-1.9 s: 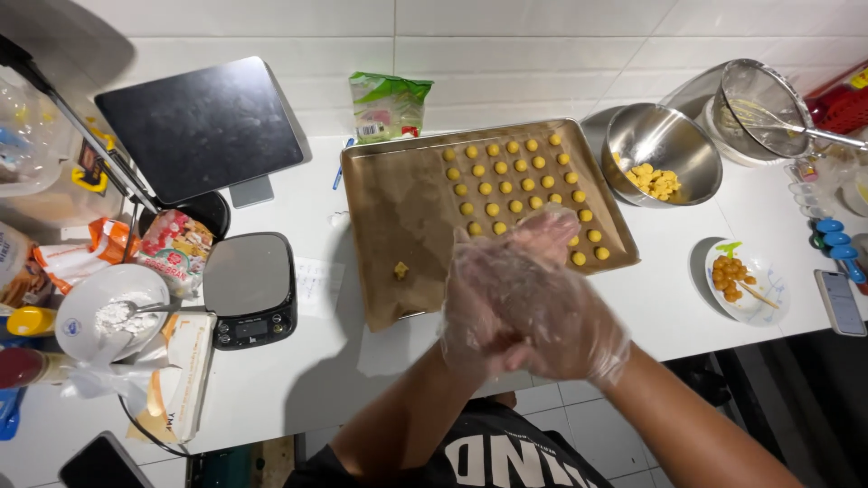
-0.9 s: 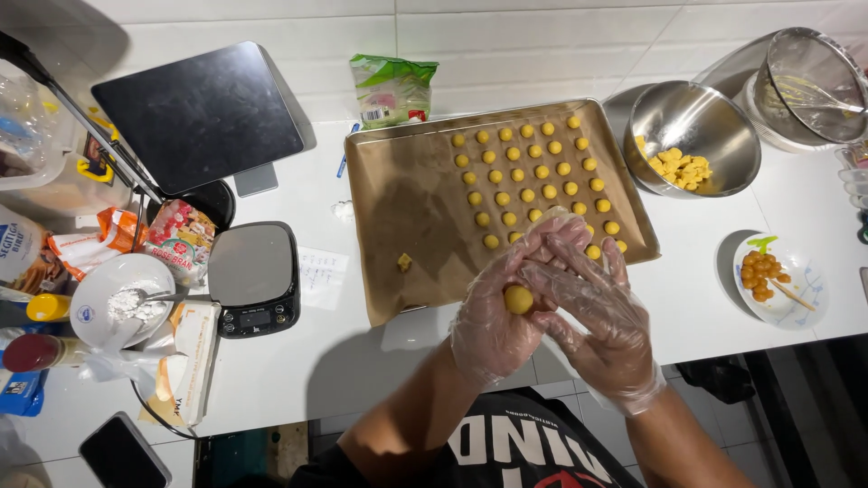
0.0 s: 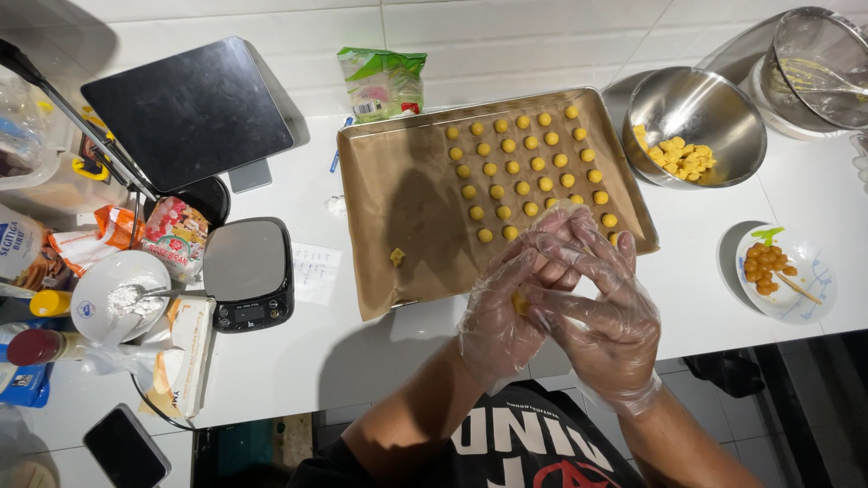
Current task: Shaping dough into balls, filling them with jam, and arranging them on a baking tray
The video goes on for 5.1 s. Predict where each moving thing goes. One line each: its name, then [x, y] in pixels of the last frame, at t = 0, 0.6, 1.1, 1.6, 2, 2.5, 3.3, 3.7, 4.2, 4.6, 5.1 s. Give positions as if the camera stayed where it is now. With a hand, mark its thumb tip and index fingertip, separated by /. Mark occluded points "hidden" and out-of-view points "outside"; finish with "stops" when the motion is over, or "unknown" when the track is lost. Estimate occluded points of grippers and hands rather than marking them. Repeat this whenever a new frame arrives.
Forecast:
yellow dough ball: [521, 301] [525, 306] [528, 307] [527, 308] [518, 307] [516, 312] [522, 293] [499, 304] [510, 307] [510, 312] [498, 303]
left hand: [532, 253]/[562, 217] [536, 252]/[571, 216] [532, 252]/[571, 213] [534, 265]/[561, 216] [520, 259]/[550, 214] [515, 266]/[546, 216] [459, 241]/[505, 224] [482, 244]/[529, 227] [476, 253]/[536, 237] [493, 250]/[525, 265] [474, 251]/[525, 248]
right hand: [537, 303]/[529, 304] [541, 317]/[550, 299] [550, 308]/[559, 271] [538, 302]/[539, 281] [549, 307]/[544, 272] [520, 329]/[524, 285] [521, 310]/[517, 275] [510, 322]/[493, 274] [508, 324]/[497, 292] [503, 337]/[498, 302] [500, 333]/[504, 281]

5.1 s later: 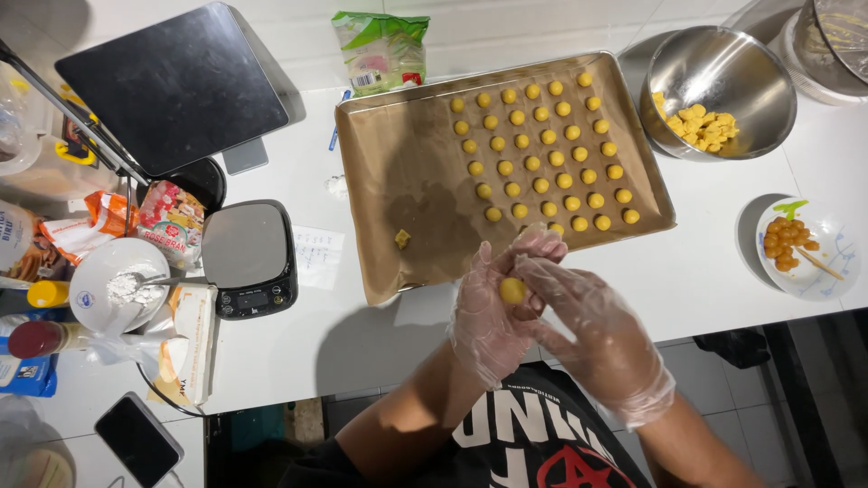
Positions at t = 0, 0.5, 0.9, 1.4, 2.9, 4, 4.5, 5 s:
yellow dough ball: [513, 290] [512, 302] [514, 244] [499, 247] [502, 237] stops
left hand: [486, 235]/[540, 232] [467, 279]/[506, 266] [406, 284]/[440, 263] [397, 294]/[433, 274] [500, 235]/[491, 231] unknown
right hand: [516, 322]/[519, 269] [506, 315]/[494, 288] [510, 254]/[505, 230] [499, 248]/[494, 229] [507, 234]/[509, 225] [756, 103]/[736, 92] [681, 109]/[661, 110] [720, 113]/[707, 100]

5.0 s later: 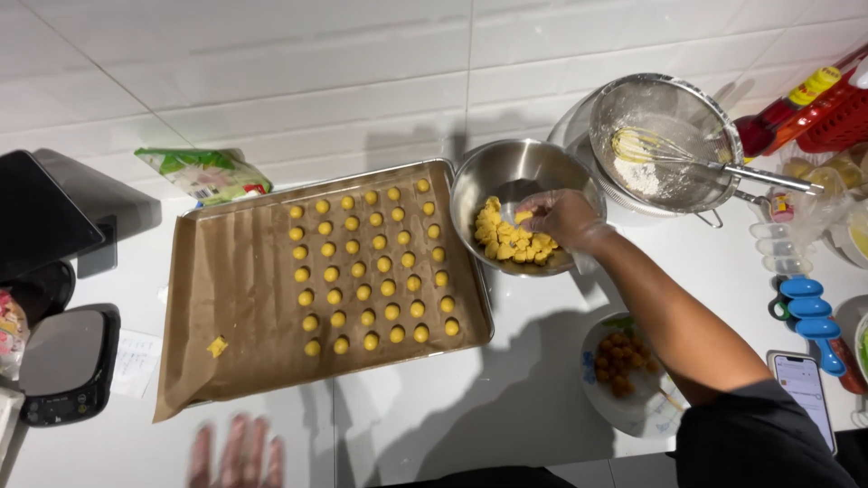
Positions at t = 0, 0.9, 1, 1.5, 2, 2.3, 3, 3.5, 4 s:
yellow dough piece: [523, 216] [377, 454] [364, 459] [385, 465] [426, 438] [431, 455] [431, 464] [432, 479] [473, 465]
small yellow dough scrap: hidden hidden hidden [392, 438] [439, 427] [457, 434] [449, 458] [486, 443] [516, 431]
right hand: [524, 229]/[515, 215] [383, 471]/[380, 455] [377, 480]/[379, 463] [403, 445]/[400, 435] [419, 439]/[418, 427] [438, 447]/[432, 429] [422, 475]/[414, 451] [452, 476]/[451, 446] [520, 451]/[519, 434]

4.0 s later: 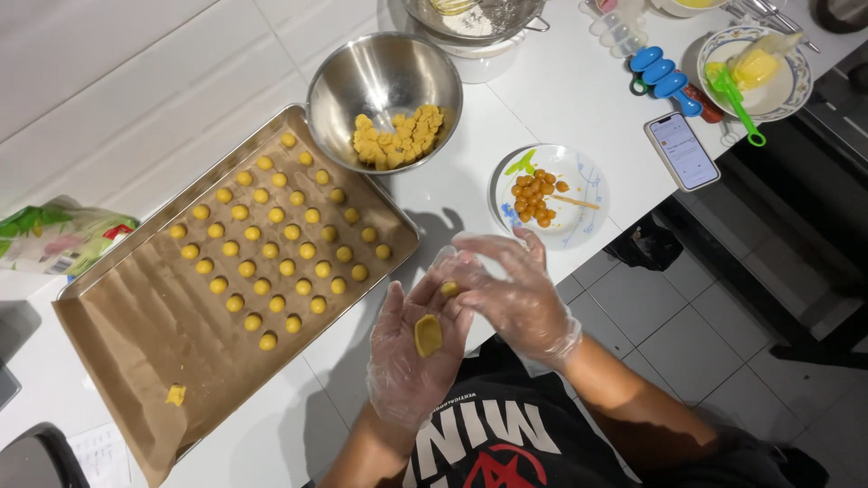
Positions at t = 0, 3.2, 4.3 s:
yellow dough piece: [429, 335] [443, 282] [494, 255]
small yellow dough scrap: [450, 289] [449, 244] [502, 205]
small wooden stick: [575, 202] [553, 195] hidden
left hand: [395, 281]/[441, 269] [404, 248]/[442, 213] [444, 212]/[494, 167]
right hand: [454, 298]/[444, 284] [563, 205]/[563, 208] [541, 264]/[509, 250]

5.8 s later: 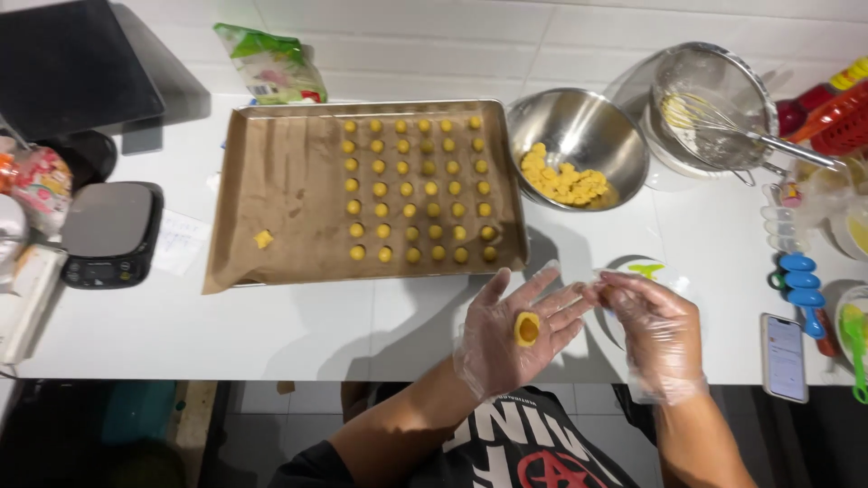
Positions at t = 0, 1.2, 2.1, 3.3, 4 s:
yellow dough piece: [526, 328] [291, 317] [266, 296] [245, 301] [244, 316]
small yellow dough scrap: hidden [343, 320] [260, 284] hidden hidden
orange jam ball: [528, 329] [292, 318] [268, 298] hidden hidden
left hand: [504, 269]/[557, 267] [278, 260]/[330, 251] [237, 234]/[317, 216] [245, 236]/[306, 226] [242, 242]/[301, 235]
right hand: [596, 298]/[598, 286] [345, 330]/[348, 297] [271, 294]/[264, 281] [253, 314]/[254, 287] [236, 329]/[243, 294]

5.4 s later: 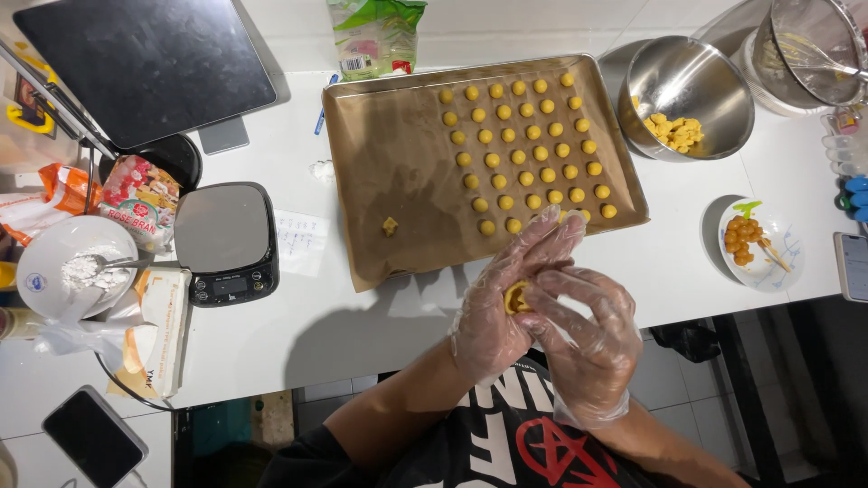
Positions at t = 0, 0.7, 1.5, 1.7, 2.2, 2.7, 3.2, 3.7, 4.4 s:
yellow dough piece: [517, 298] [516, 304] [526, 309] [522, 307] [529, 308] [560, 308] [626, 299] [676, 296] [717, 301]
left hand: [520, 254]/[555, 217] [482, 245]/[539, 203] [520, 290]/[523, 268] [526, 312]/[518, 283] [525, 303]/[522, 284] [563, 298]/[556, 282] [625, 293]/[613, 280] [667, 296]/[655, 277] [726, 315]/[716, 288]
right hand: [515, 313]/[533, 295] [553, 311]/[561, 264] [534, 308]/[530, 285] [522, 317]/[525, 286] [540, 315]/[544, 298] [550, 328]/[570, 301] [619, 310]/[634, 298] [679, 322]/[700, 290] [699, 321]/[716, 305]

